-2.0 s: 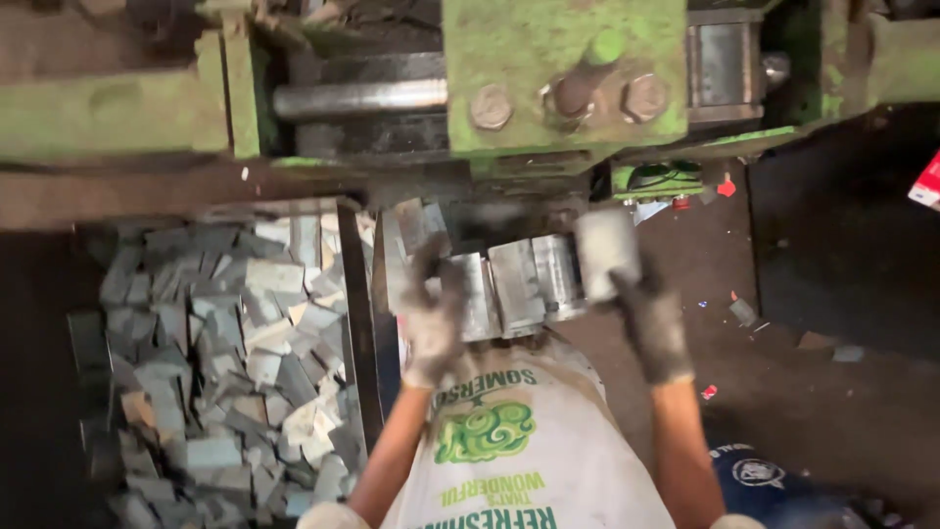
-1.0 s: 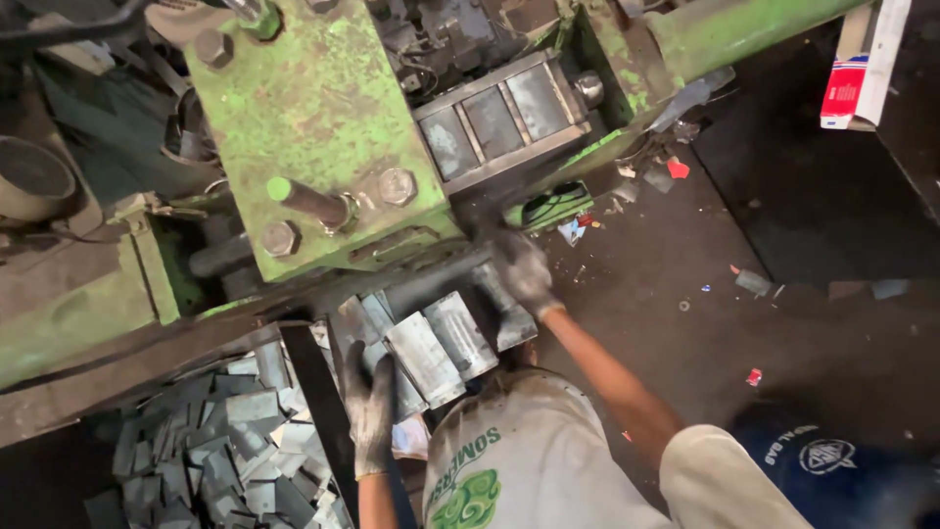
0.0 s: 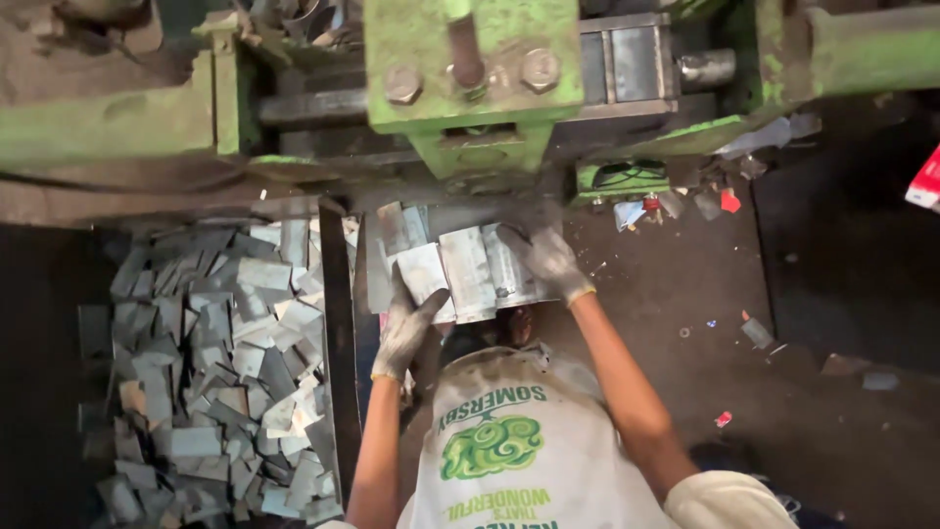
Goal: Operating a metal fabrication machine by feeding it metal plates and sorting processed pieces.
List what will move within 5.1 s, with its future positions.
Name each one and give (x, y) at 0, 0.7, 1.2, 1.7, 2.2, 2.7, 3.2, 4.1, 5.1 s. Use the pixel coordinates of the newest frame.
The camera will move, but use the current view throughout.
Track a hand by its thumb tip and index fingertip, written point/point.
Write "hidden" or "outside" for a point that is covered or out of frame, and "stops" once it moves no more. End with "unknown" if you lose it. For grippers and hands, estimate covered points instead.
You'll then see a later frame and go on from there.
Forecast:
gray metal plate: (519, 87) (519, 87) (519, 87) (519, 87) (519, 87) (519, 87) (519, 87) (516, 219) hidden
gray metal plate: (592, 68) (592, 68) (592, 68) (592, 68) (592, 68) (592, 68) (592, 68) (592, 68) (378, 69)
left hand: (444, 295)/(392, 262) (457, 305)/(411, 259) (390, 308)/(395, 287) (296, 275)/(248, 268) (277, 289)/(278, 264) (256, 290)/(260, 277) (248, 272)/(247, 266) (408, 282)/(392, 237) (436, 259)/(412, 225)
right hand: (506, 231)/(510, 214) (469, 252)/(476, 240) (470, 250)/(474, 243) (460, 246)/(465, 241) (304, 279)/(300, 246) (311, 310)/(322, 282) (372, 288)/(373, 272) (423, 206)/(421, 170) (372, 70)/(376, 19)

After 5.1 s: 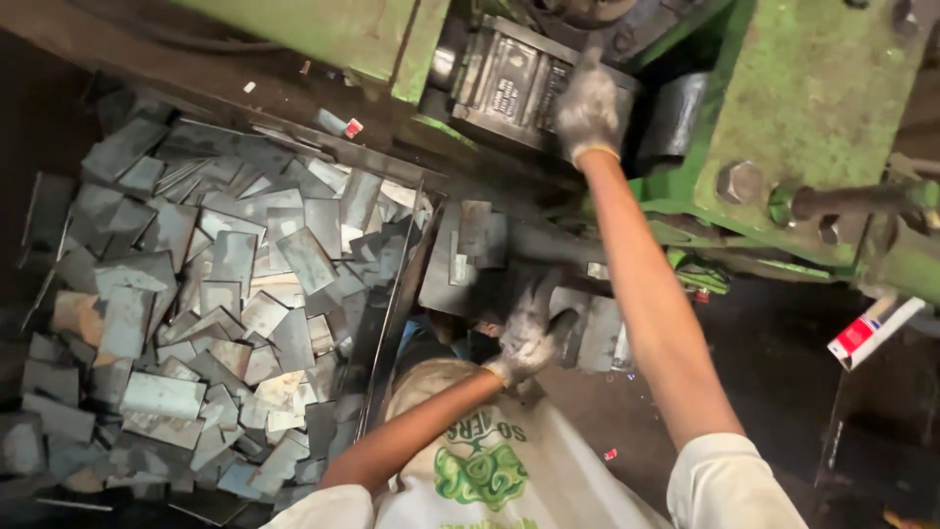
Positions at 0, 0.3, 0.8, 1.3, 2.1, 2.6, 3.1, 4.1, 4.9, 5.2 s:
gray metal plate: (576, 97) (605, 283) (612, 310) (617, 333) stops
gray metal plate: hidden (604, 121) (604, 121) (599, 109) (594, 328) stops
mottled silver metal plate: hidden hidden hidden hidden (630, 288) (581, 281) (683, 336) (637, 313) (616, 300) (611, 288)
left hand: (570, 316)/(551, 272) (573, 320)/(559, 278) (574, 325)/(556, 279) (566, 330)/(537, 274) (562, 319)/(530, 271) (497, 316)/(471, 280) (546, 318)/(541, 284) (499, 229)/(598, 250) (518, 238)/(561, 225) (531, 262)/(557, 258)
right hand: (564, 91)/(596, 45) (622, 292)/(629, 244) (589, 262)/(604, 235) (596, 146)/(607, 111) (680, 314)/(678, 305) (583, 292)/(595, 283) (693, 351)/(680, 345) (645, 343)/(649, 309) (624, 329)/(626, 304) (623, 318)/(622, 295)

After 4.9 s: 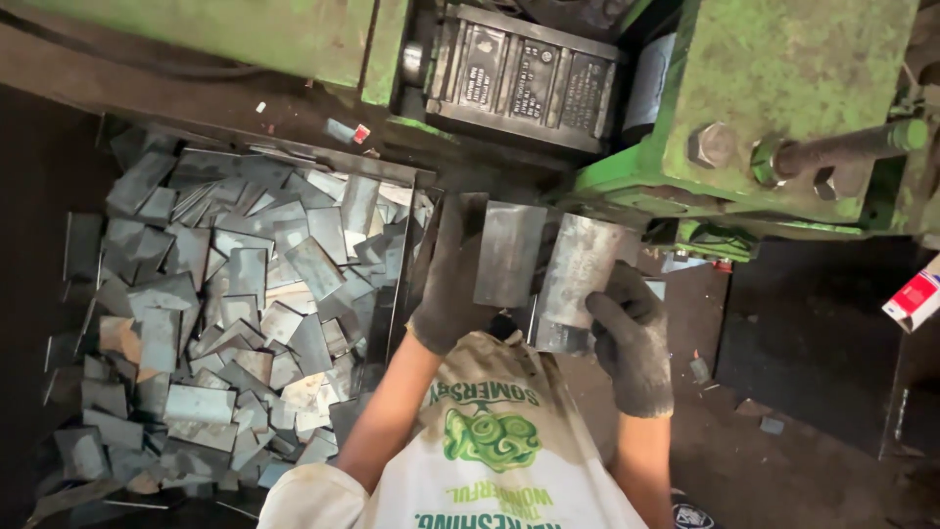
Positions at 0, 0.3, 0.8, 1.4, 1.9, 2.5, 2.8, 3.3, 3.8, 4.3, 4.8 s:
mottled silver metal plate: (579, 272) (574, 260) (546, 172) (584, 83) (592, 89) stops
dark gray metal plate: (508, 254) (514, 258) (501, 159) (563, 62) (526, 192) (488, 350) (508, 341) (507, 336) (518, 330) (509, 341) (503, 354)
rust-stained metal plate: hidden hidden hidden hidden hidden (472, 214) (482, 215) (511, 169) (531, 68) (542, 79) (541, 80)
left hand: (466, 217)/(510, 202) (497, 241)/(525, 235) (517, 197)/(526, 165) (572, 79)/(576, 57) (515, 185)/(524, 181) (473, 224)/(456, 211) (495, 221)/(465, 192) (503, 153)/(502, 130) (529, 54)/(514, 32) (541, 54)/(543, 30) (469, 251)/(470, 233)
right hand: (592, 300)/(595, 275) (591, 289)/(591, 267) (599, 274)/(610, 247) (598, 317)/(603, 295) (566, 292)/(575, 264) (486, 367)/(491, 350) (504, 365)/(504, 347) (506, 354)/(509, 340) (514, 352)/(515, 341) (509, 357)/(514, 343) (504, 366)/(506, 344)

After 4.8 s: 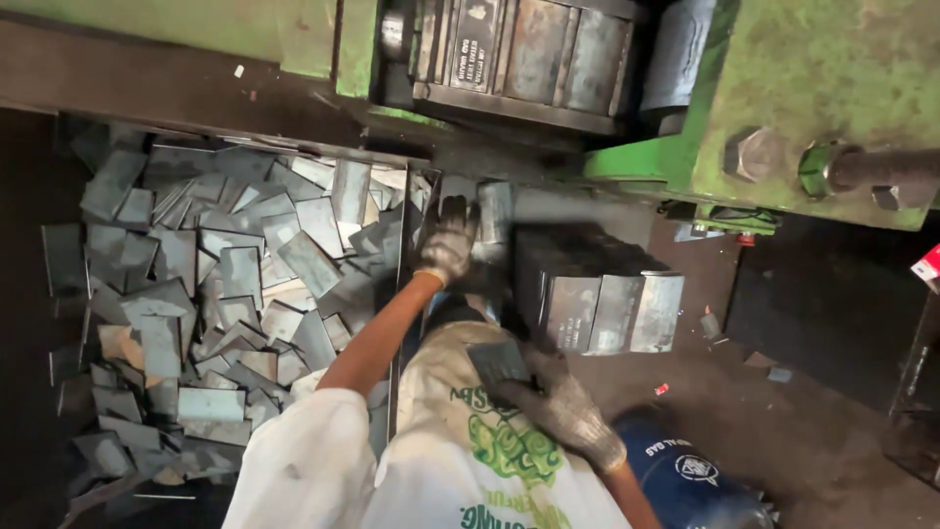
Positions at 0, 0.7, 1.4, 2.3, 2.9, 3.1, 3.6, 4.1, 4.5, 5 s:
streaked gray metal plate: hidden hidden hidden (440, 215) (441, 229) (438, 229) (433, 202) (429, 186) (424, 175) (470, 41)
left hand: (462, 233)/(462, 213) (445, 236)/(440, 237) (473, 254)/(425, 246) (404, 256)/(405, 211) (397, 279)/(404, 213) (397, 279)/(403, 210) (406, 261)/(399, 195) (430, 251)/(411, 195) (435, 237)/(413, 184) (474, 87)/(461, 47)
right hand: (501, 388)/(503, 358) (503, 387)/(505, 360) (497, 390)/(502, 364) (498, 403)/(498, 377) (496, 401)/(496, 377) (495, 401)/(492, 376) (491, 402)/(487, 376) (490, 401)/(491, 374) (494, 392)/(496, 369) (499, 392)/(500, 366)

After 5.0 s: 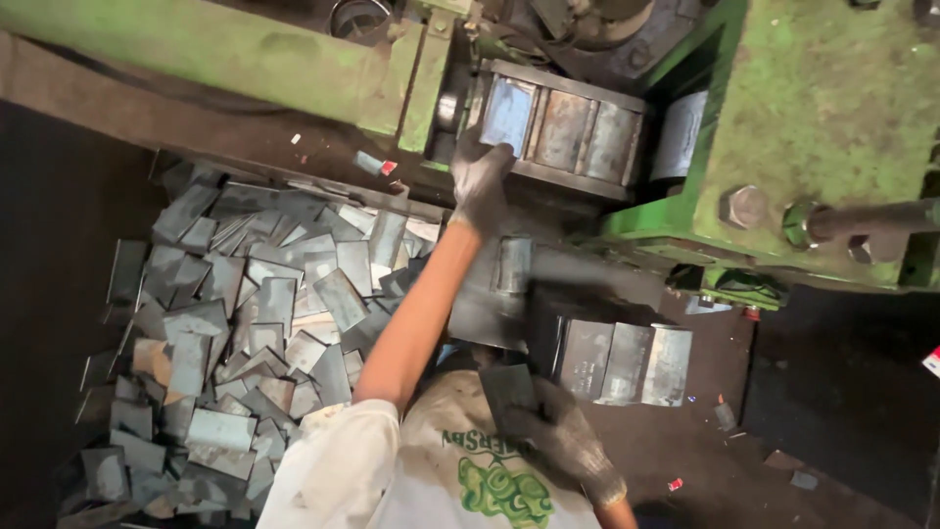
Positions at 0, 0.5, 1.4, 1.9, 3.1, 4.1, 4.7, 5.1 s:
dark gray metal plate: (510, 400) (514, 399) (526, 381) (475, 378) (576, 439) (644, 402) (529, 364) (474, 374)
streaked gray metal plate: (507, 116) (508, 107) (565, 141) stops
blue-gray metal plate: (514, 264) (514, 264) (514, 264) (514, 264) (514, 264) (482, 256) (462, 359) (470, 353)
left hand: (507, 152)/(498, 122) (503, 181)/(490, 131) (518, 361)/(575, 365) (468, 360)/(490, 332) (566, 413)/(578, 397) (488, 251)/(480, 232) (424, 333)/(472, 309) (422, 325)/(469, 319)
right hand: (510, 418)/(511, 397) (518, 417)/(521, 395) (536, 392)/(524, 371) (737, 328)/(731, 317) (631, 439)/(616, 418) (636, 413)/(634, 393) (531, 382)/(535, 343) (502, 406)/(511, 390)

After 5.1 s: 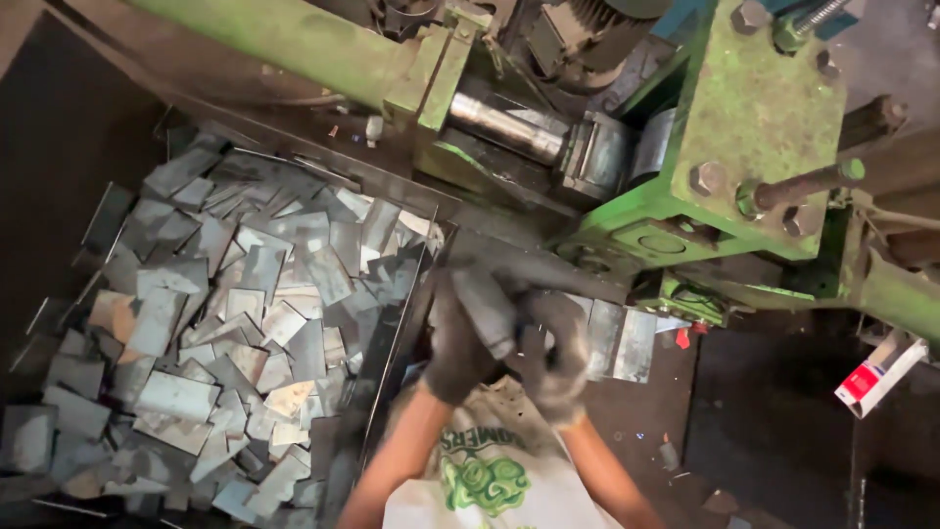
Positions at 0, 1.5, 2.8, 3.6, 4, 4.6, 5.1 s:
mottled silver metal plate: hidden (759, 203) (573, 319) stops
dark gray metal plate: (491, 314) (478, 349) hidden hidden hidden hidden hidden
rust-stained metal plate: (589, 144) (589, 144) (589, 144) (803, 253) (600, 333) (589, 331) (589, 331)
streaked gray metal plate: (604, 154) hidden hidden hidden hidden hidden (756, 281)
blue-gray metal plate: (482, 310) (489, 350) hidden hidden hidden hidden hidden
left hand: (440, 282)/(483, 278) (480, 302)/(472, 293) (547, 335)/(522, 311) (545, 333)/(522, 312) (541, 341)/(520, 312) (545, 338)/(524, 309) (548, 340)/(529, 312)
right hand: (521, 328)/(531, 308) (728, 239)/(735, 223) (645, 316)/(647, 308) (792, 269)/(788, 243) (602, 340)/(596, 323) (672, 225)/(679, 218) (782, 276)/(779, 253)

